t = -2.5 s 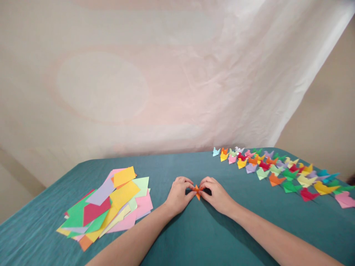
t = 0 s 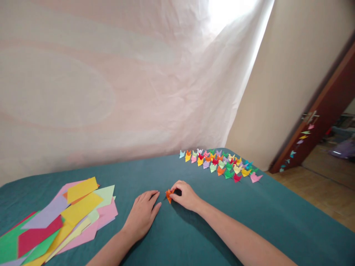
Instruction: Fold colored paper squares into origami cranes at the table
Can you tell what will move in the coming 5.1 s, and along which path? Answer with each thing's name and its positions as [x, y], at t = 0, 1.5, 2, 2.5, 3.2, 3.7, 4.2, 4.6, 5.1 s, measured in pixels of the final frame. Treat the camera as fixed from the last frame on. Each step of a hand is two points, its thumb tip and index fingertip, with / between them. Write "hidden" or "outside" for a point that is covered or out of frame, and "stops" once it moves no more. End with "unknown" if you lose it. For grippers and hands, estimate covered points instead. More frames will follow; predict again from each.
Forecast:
orange origami crane: [169, 196] [244, 180] [244, 180] [244, 179] [244, 182] stops
left hand: [160, 204]/[162, 194] [160, 203]/[161, 193] [160, 203]/[161, 193] [160, 203]/[161, 193] [159, 208]/[163, 200] [118, 208]/[120, 205] [94, 219]/[95, 217] [95, 220]/[95, 218] [93, 209]/[95, 209]
right hand: [172, 196]/[171, 194] [246, 181]/[246, 182] [247, 181]/[245, 180] [248, 180]/[246, 177] [195, 197]/[191, 196] [162, 210]/[158, 213] [162, 209]/[158, 213] [163, 209]/[158, 213] [165, 207]/[159, 208]

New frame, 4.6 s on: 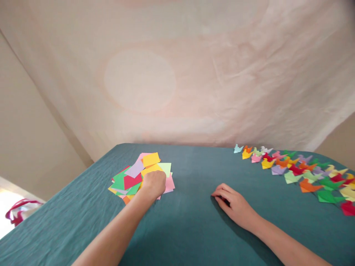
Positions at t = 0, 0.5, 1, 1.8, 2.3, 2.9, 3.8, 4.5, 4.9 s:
light green paper square: hidden hidden [166, 166] [206, 187] [210, 192] [211, 189] [219, 183] [216, 191] [215, 190]
left hand: [162, 182]/[161, 181] [161, 174]/[161, 174] [167, 170]/[167, 172] [209, 201]/[212, 199] [210, 202]/[213, 193] [204, 188]/[203, 195] [207, 178]/[210, 180] [209, 191]/[211, 193] [208, 192]/[211, 194]
right hand: [218, 198]/[213, 199] [221, 196]/[214, 195] [222, 196]/[215, 195] [228, 201]/[221, 194] [219, 197]/[213, 198] [220, 192]/[228, 202] [232, 185]/[227, 184] [226, 196]/[225, 201] [225, 197]/[224, 200]

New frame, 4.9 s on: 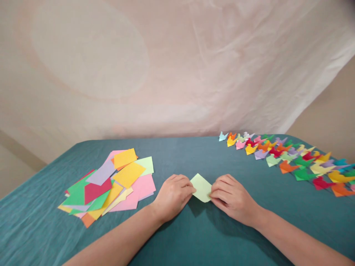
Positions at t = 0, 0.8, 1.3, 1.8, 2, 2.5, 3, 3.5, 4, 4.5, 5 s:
left hand: [194, 193]/[197, 194] [197, 188]/[195, 195] [188, 190]/[196, 191] [199, 196]/[198, 194] [196, 189]/[197, 187] [211, 218]/[210, 188] [211, 218]/[210, 191] [211, 217]/[208, 190] [211, 217]/[208, 190] [208, 208]/[208, 189] [205, 205]/[208, 189]
right hand: [213, 196]/[212, 200] [214, 185]/[218, 196] [214, 198]/[208, 199] [213, 190]/[217, 200] [212, 185]/[217, 197] [211, 184]/[215, 189] [212, 184]/[214, 186] [214, 194]/[207, 188] [218, 202]/[208, 190] stops

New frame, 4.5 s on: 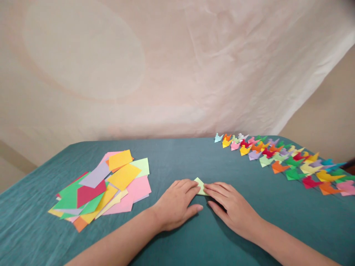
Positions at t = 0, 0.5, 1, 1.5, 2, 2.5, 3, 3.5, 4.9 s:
right hand: [212, 203]/[203, 193] [210, 204]/[203, 194] [206, 210]/[199, 193] [206, 212]/[199, 194] [210, 210]/[206, 200] [220, 210]/[220, 206] [226, 198]/[209, 192] [217, 203]/[204, 197] [216, 202]/[204, 200]

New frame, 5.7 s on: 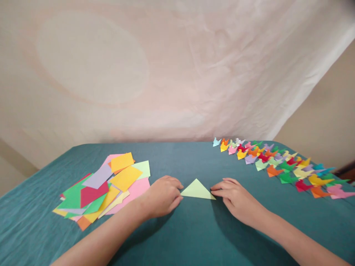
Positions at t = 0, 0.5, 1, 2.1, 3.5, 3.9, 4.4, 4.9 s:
left hand: [183, 198]/[182, 200] [191, 199]/[192, 182] [188, 195]/[193, 185] [185, 188]/[190, 180] [187, 190]/[188, 184] [185, 189]/[186, 188] [187, 192]/[193, 193] [185, 191]/[191, 192]
right hand: [224, 194]/[209, 196] [201, 194]/[198, 177] [201, 192]/[201, 174] [205, 180]/[204, 187] [206, 179]/[204, 184] [203, 183]/[198, 187] [206, 185]/[196, 183] [205, 186]/[198, 187]

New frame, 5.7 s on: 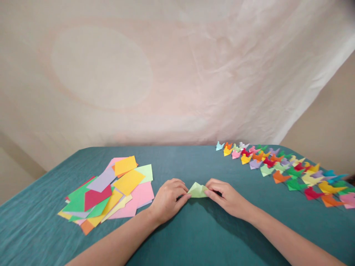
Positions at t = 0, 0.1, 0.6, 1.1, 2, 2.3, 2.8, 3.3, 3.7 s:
left hand: [191, 196]/[191, 199] [191, 197]/[192, 194] [204, 224]/[205, 192] [203, 224]/[204, 194] unknown
right hand: [207, 192]/[211, 200] [206, 189]/[211, 199] [204, 187]/[206, 192] [205, 189]/[203, 189] stops

